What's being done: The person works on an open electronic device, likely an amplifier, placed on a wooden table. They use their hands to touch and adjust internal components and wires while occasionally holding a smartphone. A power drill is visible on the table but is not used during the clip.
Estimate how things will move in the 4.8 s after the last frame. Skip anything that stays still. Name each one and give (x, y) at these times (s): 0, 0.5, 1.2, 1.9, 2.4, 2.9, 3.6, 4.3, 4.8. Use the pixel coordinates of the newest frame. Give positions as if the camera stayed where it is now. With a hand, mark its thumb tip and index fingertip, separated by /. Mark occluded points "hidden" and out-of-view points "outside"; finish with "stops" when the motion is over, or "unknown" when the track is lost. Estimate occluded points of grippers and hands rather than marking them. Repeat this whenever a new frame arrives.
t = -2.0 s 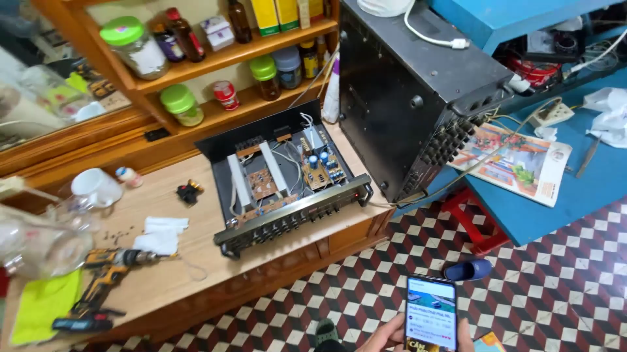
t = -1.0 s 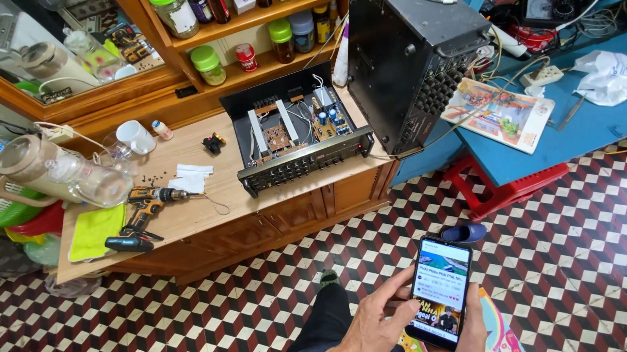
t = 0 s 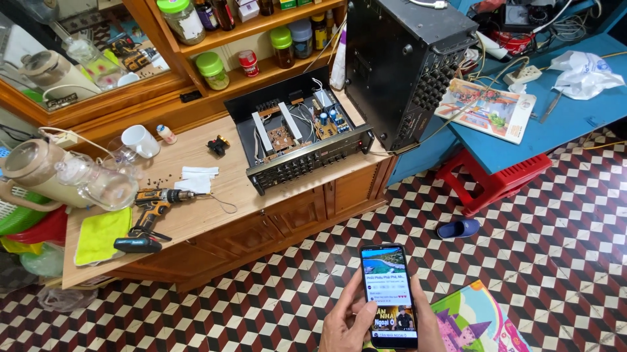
black smartphone: (389, 296) (380, 336) outside (359, 329) (356, 288) (353, 252) (343, 171) (360, 151) (365, 147)
left hand: (373, 298)/(359, 268) outside/(351, 315) outside/(340, 343) (347, 347)/(333, 319) unknown
right hand: (413, 276)/(384, 280) (404, 314)/(362, 320) (389, 336)/(355, 341) (380, 303)/(349, 313) unknown

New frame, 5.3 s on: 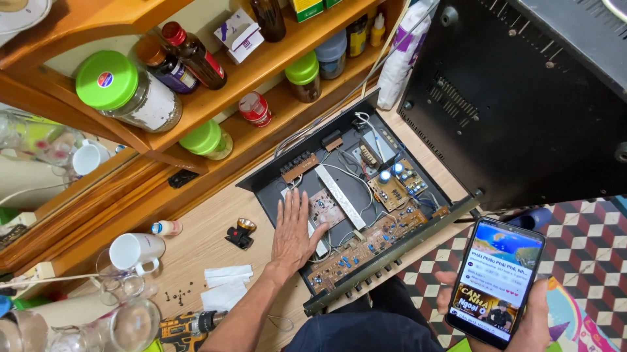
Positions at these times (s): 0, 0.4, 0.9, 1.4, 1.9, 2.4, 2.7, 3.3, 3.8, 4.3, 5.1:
black smartphone: (496, 283) (500, 282) (509, 294) (510, 302) (503, 303) (505, 306) (506, 306) (502, 301) (497, 294) (502, 297) (505, 304)
left hand: (327, 224)/(304, 193) (324, 227)/(303, 193) (321, 228)/(315, 229) (320, 226)/(315, 230) (326, 236)/(318, 238) (331, 234)/(318, 238) (331, 234)/(318, 238) (333, 234)/(318, 238) (333, 234)/(318, 237) (334, 233)/(318, 237) (301, 211)/(305, 195)
right hand: (546, 275)/(482, 247) (547, 277)/(489, 247) (563, 297)/(502, 256) (564, 304)/(501, 264) (559, 303)/(496, 264) (560, 307)/(500, 265) (560, 308)/(497, 266) (558, 301)/(481, 269) (553, 293)/(482, 266) (557, 296)/(487, 268) (559, 301)/(486, 275)

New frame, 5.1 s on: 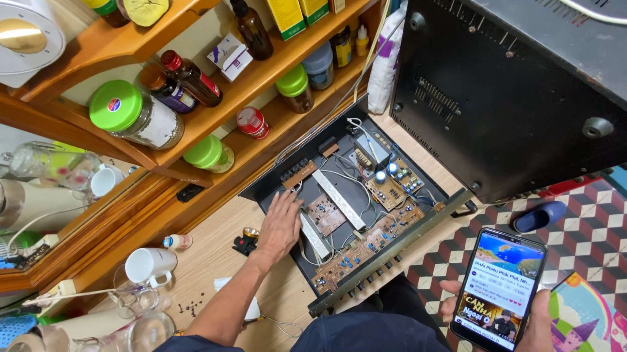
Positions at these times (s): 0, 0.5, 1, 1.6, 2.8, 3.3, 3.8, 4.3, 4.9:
black smartphone: (499, 291) (498, 285) (515, 295) (512, 293) (478, 257) (484, 255) (487, 265) (491, 271) (490, 262)
left hand: (300, 217)/(303, 202) (312, 216)/(304, 217) (315, 214)/(306, 217) (314, 212)/(305, 217) (313, 212)/(305, 220) (312, 211)/(304, 221) (314, 212)/(307, 213) (308, 204)/(309, 188) (326, 201)/(309, 186)
right hand: (549, 283)/(479, 264) (545, 273)/(471, 260) (576, 293)/(498, 264) (569, 289)/(490, 264) (522, 238)/(457, 233) (529, 238)/(465, 235) (535, 250)/(462, 246) (536, 252)/(462, 250) (534, 240)/(443, 261)

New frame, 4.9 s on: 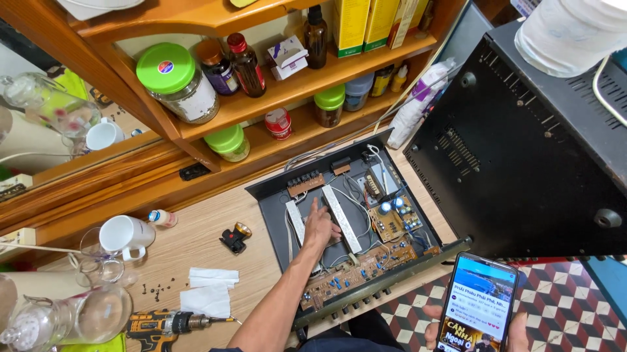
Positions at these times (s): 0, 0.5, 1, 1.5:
black smartphone: (477, 315) (475, 307) (504, 332) outside
left hand: (328, 216)/(313, 198) (326, 208)/(316, 200) (382, 292)/(382, 277) (392, 286)/(396, 265)
right hand: (523, 304)/(432, 303) (520, 298)/(456, 280) (557, 334)/(492, 296) outside/(490, 313)

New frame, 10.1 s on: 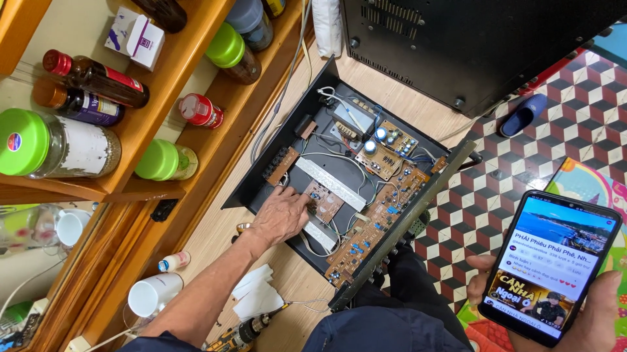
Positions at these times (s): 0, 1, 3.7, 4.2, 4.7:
black smartphone: (550, 269) (543, 278) hidden hidden (496, 261)
left hand: (304, 213)/(303, 205) (333, 236)/(329, 231) (328, 207)/(315, 194) (312, 193)/(301, 184) (315, 186)/(302, 181)

